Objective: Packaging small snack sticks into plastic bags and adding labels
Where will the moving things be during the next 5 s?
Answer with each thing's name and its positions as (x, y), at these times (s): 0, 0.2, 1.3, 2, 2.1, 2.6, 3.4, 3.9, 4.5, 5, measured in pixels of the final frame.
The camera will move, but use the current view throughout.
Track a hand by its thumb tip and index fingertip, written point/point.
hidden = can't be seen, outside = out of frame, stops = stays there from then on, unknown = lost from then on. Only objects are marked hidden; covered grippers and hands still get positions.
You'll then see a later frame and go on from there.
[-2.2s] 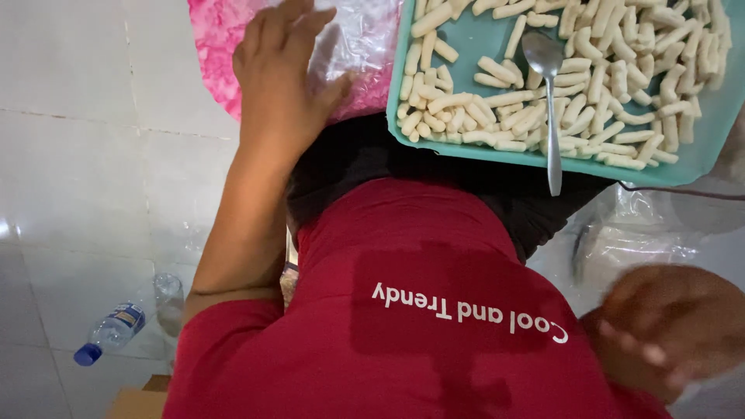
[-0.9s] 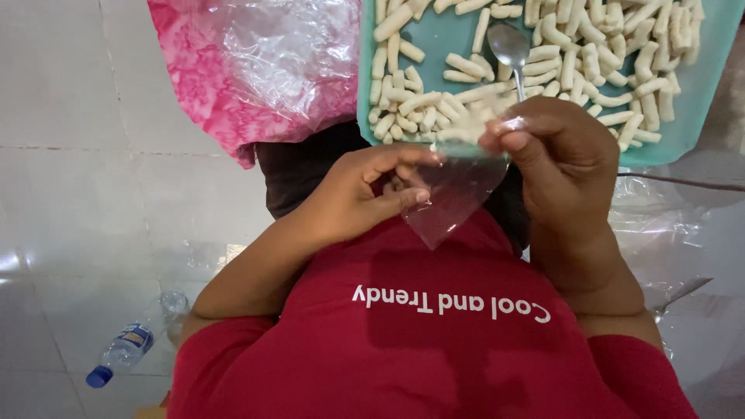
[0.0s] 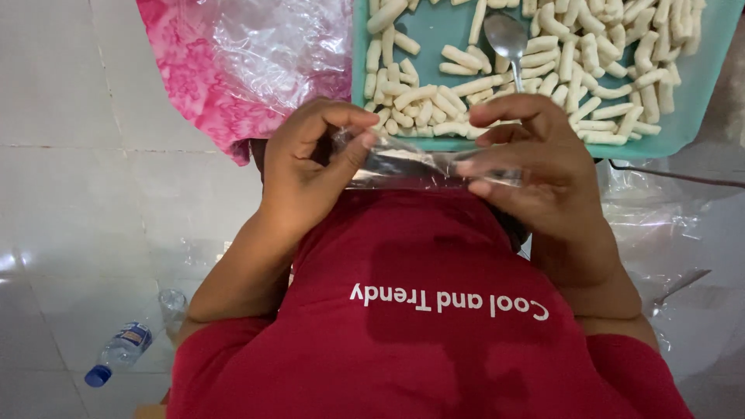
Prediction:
small clear plastic bag: (413, 165) (408, 159) (500, 95) (435, 108) (439, 103) (430, 115) (396, 127) (352, 99) (295, 92) (298, 96)
metal spoon: (516, 72) (516, 72) (516, 72) (516, 72) (516, 72) (516, 72) (516, 72) (516, 72) (532, 81) (487, 141)
left hand: (375, 139)/(372, 120) (364, 134)/(362, 127) (377, 178)/(338, 49) (350, 90)/(336, 87) (352, 92)/(340, 91) (357, 95)/(345, 92) (373, 126)/(339, 4) (292, 64)/(286, 1) (197, 62)/(231, 22) (194, 71)/(234, 30)
right hand: (469, 188)/(467, 170) (478, 167)/(465, 161) (522, 149)/(471, 117) (513, 156)/(486, 134) (511, 144)/(486, 130) (453, 167)/(455, 107) (441, 176)/(427, 179) (516, 149)/(494, 138) (553, 144)/(537, 141) (564, 160)/(568, 157)

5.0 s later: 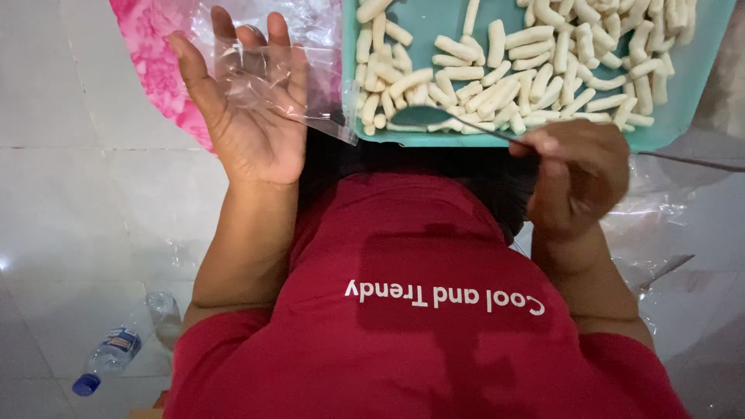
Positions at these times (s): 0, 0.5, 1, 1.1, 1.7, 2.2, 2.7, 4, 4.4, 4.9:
small clear plastic bag: (285, 87) (282, 81) (301, 79) (303, 76) (319, 58) (330, 42) (313, 38) (322, 28) (377, 24) (344, 6)
metal spoon: (480, 129) (577, 19) (516, 57) (497, 65) (576, 45) (450, 60) (575, 25) outside (576, 13) (614, 41)
portion of pale snack sticks: hidden hidden hidden hidden (487, 54) (366, 45) (303, 34) (307, 27) (373, 24) (335, 8)
left hand: (174, 62)/(215, 18) (182, 64)/(210, 16) (207, 58)/(238, 13) (212, 58)/(241, 12) (219, 37)/outside (217, 24)/outside (203, 16)/outside (219, 18)/outside outside outside
right hand: (558, 148)/(562, 144) (669, 39)/(675, 15) (587, 36)/(590, 6) (552, 43)/(552, 13) (681, 21)/outside (509, 81)/(505, 76) (661, 51)/(669, 24) outside (704, 36)/outside (652, 141)/outside

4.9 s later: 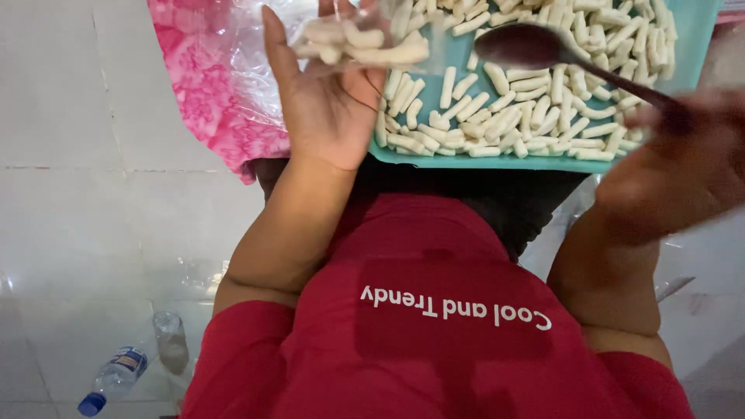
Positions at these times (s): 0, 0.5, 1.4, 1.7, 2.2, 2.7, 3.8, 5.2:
small clear plastic bag: (367, 42) (327, 58) (357, 53) (401, 35) (421, 68) (428, 74) (403, 61) (451, 67)
metal spoon: (600, 73) (484, 53) (590, 49) (594, 32) (574, 138) (575, 138) (612, 83) (609, 150)
portion of pale snack sticks: (359, 43) (317, 57) (351, 56) (392, 36) (417, 69) (422, 74) (400, 60) (451, 67)
left hand: (267, 25)/(334, 4) (225, 45)/(279, 18) (266, 41)/(308, 17) (322, 13)/(364, 7) (349, 27)/(392, 37) (366, 27)/(406, 44) (319, 26)/(365, 26) (394, 15)/(450, 15)
right hand: (638, 159)/(713, 115) (552, 39)/(551, 22) (703, 24)/outside (728, 34)/(680, 26) (653, 225)/(644, 214) (647, 220)/(633, 207) (689, 74)/(703, 58) (671, 238)/(728, 244)

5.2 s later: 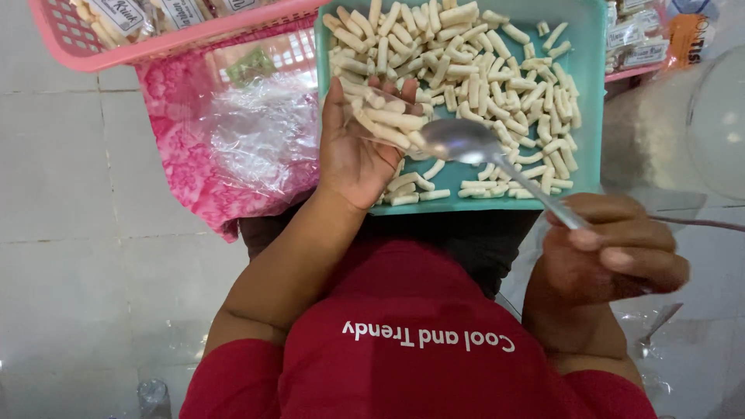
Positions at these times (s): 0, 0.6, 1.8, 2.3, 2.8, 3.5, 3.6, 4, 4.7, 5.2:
small clear plastic bag: (387, 119) (394, 122) (420, 115) (464, 91) (477, 103) (462, 90) (459, 88) (472, 91) stops
metal spoon: (514, 175) (499, 160) (458, 186) stops
portion of pale snack sticks: (387, 119) (391, 123) (415, 117) (453, 98) (468, 107) (453, 94) (447, 92) (464, 96) (471, 91) (469, 92)
left hand: (333, 84)/(378, 80) (341, 86)/(376, 91) (362, 101)/(409, 85) (390, 113)/(410, 78) (419, 136)/(421, 87) (407, 124)/(408, 86) (401, 125)/(402, 85) (411, 134)/(412, 100) (424, 146)/(423, 112) (418, 142)/(418, 109)
right hand: (570, 244)/(610, 243) (505, 214)/(508, 202) (458, 144)/(457, 135) (537, 88)/(527, 101) (550, 88)/(540, 112) (512, 122)/(584, 38) (510, 109)/(601, 39) (493, 110)/(498, 87) (459, 139)/(458, 106) (461, 132)/(462, 106)

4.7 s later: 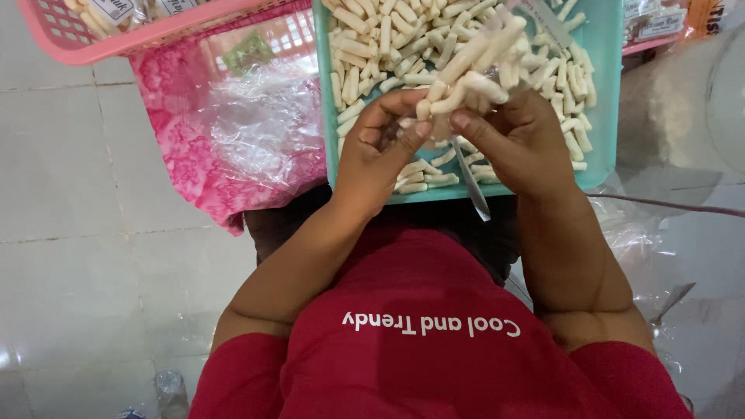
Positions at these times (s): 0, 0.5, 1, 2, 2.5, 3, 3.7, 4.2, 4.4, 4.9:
small clear plastic bag: (480, 70) (475, 71) (483, 69) (483, 77) (448, 72) (459, 73) (436, 90) (435, 94) (442, 85) (443, 92)
portion of pale snack sticks: (474, 73) (471, 75) (480, 70) (483, 77) (447, 72) (458, 73) (436, 88) (435, 87) (440, 85) (441, 91)
left hand: (426, 133)/(424, 98) (420, 129)/(419, 94) (421, 140)/(427, 106) (415, 133)/(425, 110) (417, 135)/(419, 103) (424, 136)/(425, 96) (406, 122)/(415, 107) (411, 113)/(411, 97) (414, 116)/(413, 95) (414, 133)/(415, 87)
right hand: (462, 125)/(460, 90) (464, 117)/(464, 90) (477, 107)/(489, 76) (458, 126)/(462, 72) (453, 132)/(451, 85) (453, 132)/(456, 102) (439, 145)/(445, 100) (416, 166)/(423, 97) (423, 158)/(425, 105) (435, 137)/(431, 103)

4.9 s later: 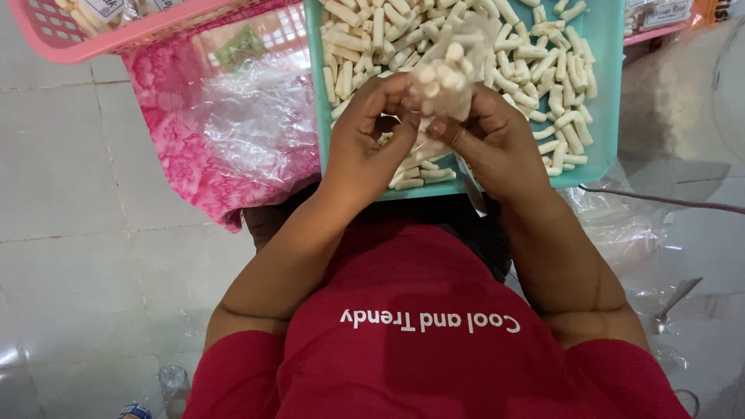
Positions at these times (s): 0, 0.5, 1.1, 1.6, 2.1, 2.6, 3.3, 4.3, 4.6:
small clear plastic bag: (445, 84) (414, 94) (423, 112) (432, 95) (434, 78) (431, 101) (432, 102) (425, 121) (425, 126)
portion of pale snack sticks: (442, 83) (413, 91) (422, 112) (429, 97) (430, 81) (428, 104) (428, 106) (422, 125) (421, 130)
left hand: (415, 127)/(416, 79) (418, 111)/(414, 88) (422, 118)/(423, 84) (416, 131)/(422, 80) (426, 119)/(424, 77) (423, 113)/(421, 72) (423, 116)/(425, 84) (423, 108)/(427, 86) (418, 107)/(425, 87)
right hand: (436, 131)/(433, 96) (437, 139)/(439, 93) (444, 120)/(447, 99) (459, 103)/(460, 81) (455, 107)/(460, 84) (456, 114)/(454, 93) (448, 113)/(445, 91) (451, 114)/(448, 99) (445, 120)/(450, 80)

